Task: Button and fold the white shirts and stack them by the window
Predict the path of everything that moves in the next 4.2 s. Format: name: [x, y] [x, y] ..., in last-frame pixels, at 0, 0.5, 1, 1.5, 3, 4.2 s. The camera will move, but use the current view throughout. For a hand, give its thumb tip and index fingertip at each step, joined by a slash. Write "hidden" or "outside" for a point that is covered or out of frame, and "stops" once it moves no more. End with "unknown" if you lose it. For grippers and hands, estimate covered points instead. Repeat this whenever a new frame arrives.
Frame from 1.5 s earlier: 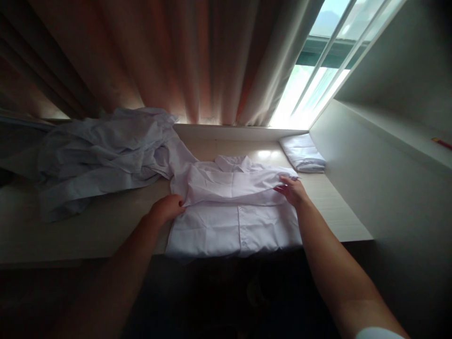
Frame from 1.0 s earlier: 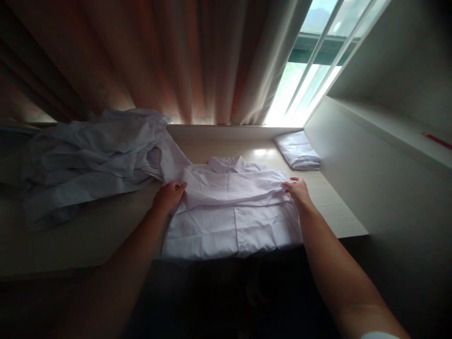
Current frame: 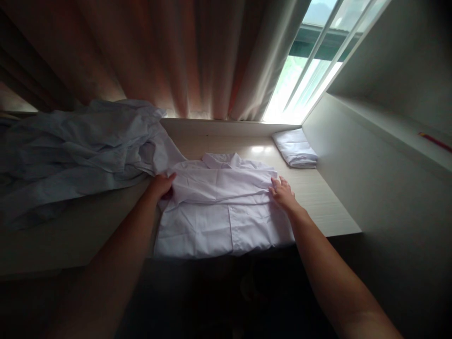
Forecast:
white button-up shirt: [225, 204] [225, 206] [223, 208] [223, 208] [217, 207] [223, 220]
right hand: [270, 187]/[272, 178] [266, 189]/[270, 177] [261, 191]/[266, 179] [261, 192]/[266, 180] [251, 180]/[256, 169] [275, 260]/[275, 257]

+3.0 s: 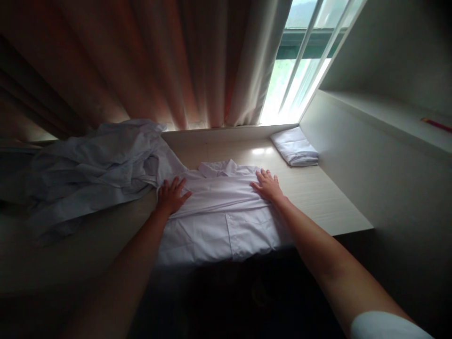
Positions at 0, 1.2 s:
white button-up shirt: [220, 212] [226, 225]
left hand: [190, 193]/[184, 180] [181, 277]/[182, 278]
right hand: [252, 183]/[256, 172] [282, 263]/[282, 260]

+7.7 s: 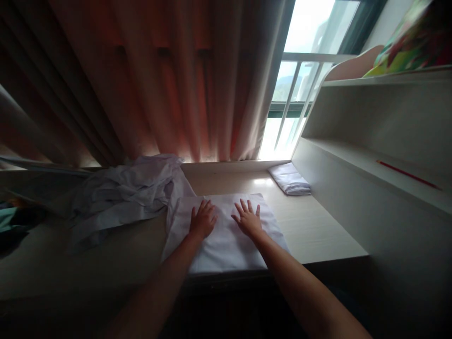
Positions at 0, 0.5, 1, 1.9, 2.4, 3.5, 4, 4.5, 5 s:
white button-up shirt: [225, 232] [225, 234] [228, 229] [237, 239] [236, 244] [254, 245] [256, 244] [257, 240] [260, 242]
left hand: [215, 217]/[213, 207] [205, 214]/[202, 204] [180, 221]/[177, 213] [185, 264]/[183, 275] [184, 240]/[190, 244] [240, 201]/[241, 202] unknown

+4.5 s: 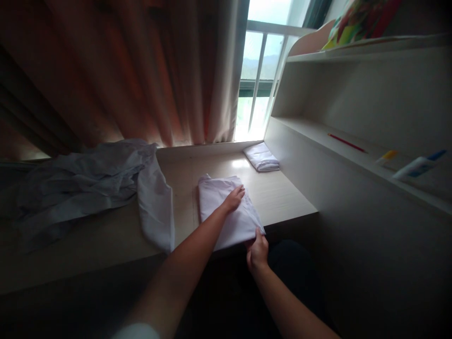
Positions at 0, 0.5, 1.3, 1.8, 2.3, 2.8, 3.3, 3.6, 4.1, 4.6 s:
white button-up shirt: [227, 212] [230, 214] [201, 217] [202, 216] [205, 214] [203, 214] [202, 213] [202, 215] [206, 217] [202, 217]
left hand: [244, 193]/[244, 188] [208, 213]/[202, 209] [181, 206]/[170, 201] [189, 217]/[178, 207] [191, 218]/[179, 208] [201, 227]/[193, 213] [196, 228]/[191, 214] [197, 229]/[191, 214] unknown
right hand: [257, 227]/[253, 227] [263, 218]/[265, 215] [225, 220]/[224, 215] [217, 203]/[222, 202] [221, 195]/[223, 195] [213, 210]/[213, 198] [180, 218]/[173, 209] [174, 206]/[169, 196] [179, 199]/[178, 189] [207, 203]/[196, 196]

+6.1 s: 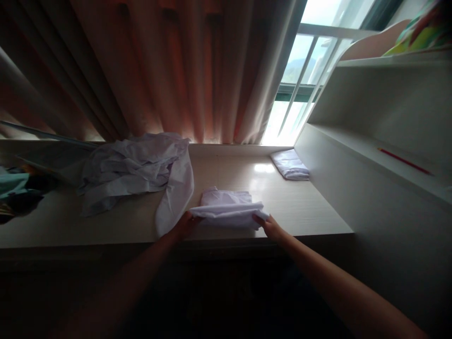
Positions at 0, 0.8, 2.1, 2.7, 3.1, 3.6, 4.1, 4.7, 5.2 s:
white button-up shirt: [228, 209] [226, 201] [223, 205] [223, 203] [223, 201] [222, 191] [220, 182] [220, 180] [219, 191]
left hand: [205, 215]/[206, 219] [206, 193]/[203, 196] [217, 198]/[213, 190] unknown
right hand: [252, 216]/[249, 219] [244, 188]/[247, 197] [227, 201]/[231, 191] [227, 201]/[231, 191] unknown

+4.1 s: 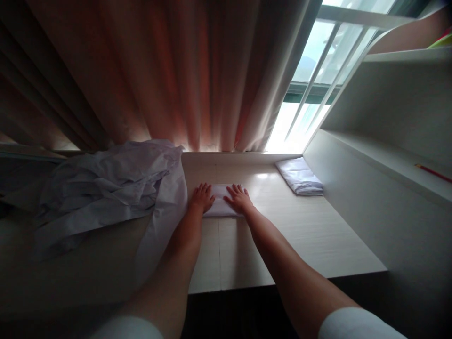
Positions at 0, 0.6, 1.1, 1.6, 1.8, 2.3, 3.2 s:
white button-up shirt: [220, 201] [219, 199] [219, 214] [221, 237] [225, 258] [237, 300] [268, 309]
left hand: [214, 196]/[210, 186] [213, 195]/[209, 186] [212, 211]/[207, 200] [214, 231]/[212, 216] [217, 246]/[217, 227] [225, 272]/[230, 248] [218, 247]/[221, 235]
right hand: [224, 197]/[228, 187] [223, 196]/[226, 186] [223, 212]/[226, 199] [228, 237]/[233, 220] [236, 265]/[240, 244] [277, 317]/[254, 299] [298, 324]/[289, 295]

